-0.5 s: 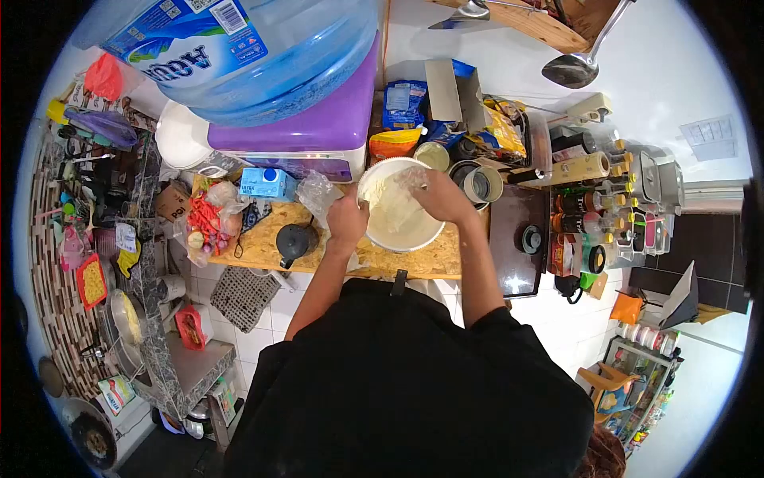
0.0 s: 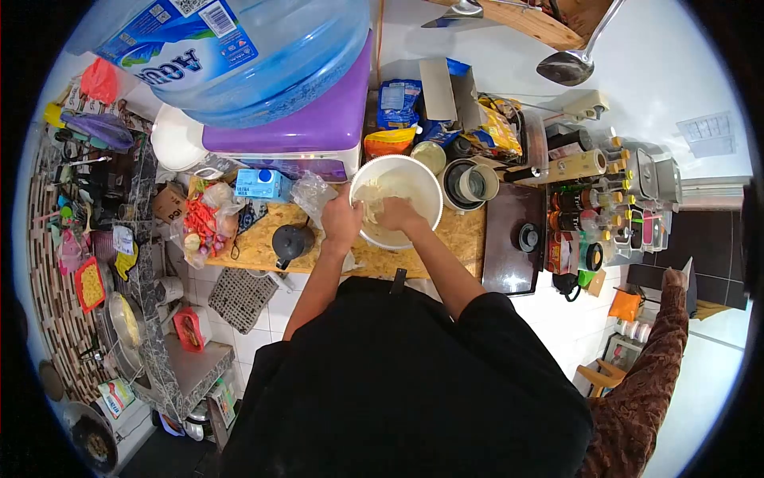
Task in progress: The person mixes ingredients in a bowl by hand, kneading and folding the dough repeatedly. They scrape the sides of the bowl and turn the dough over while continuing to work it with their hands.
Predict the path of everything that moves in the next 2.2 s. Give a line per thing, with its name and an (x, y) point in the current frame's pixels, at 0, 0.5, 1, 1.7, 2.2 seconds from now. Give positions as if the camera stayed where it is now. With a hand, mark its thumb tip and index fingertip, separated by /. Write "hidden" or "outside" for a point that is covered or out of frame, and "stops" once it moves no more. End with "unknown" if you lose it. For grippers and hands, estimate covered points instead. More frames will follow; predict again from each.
right hand: (383, 215)/(388, 207) (397, 183)/(393, 177) (376, 214)/(374, 193) (366, 214)/(374, 193) (370, 215)/(373, 201)

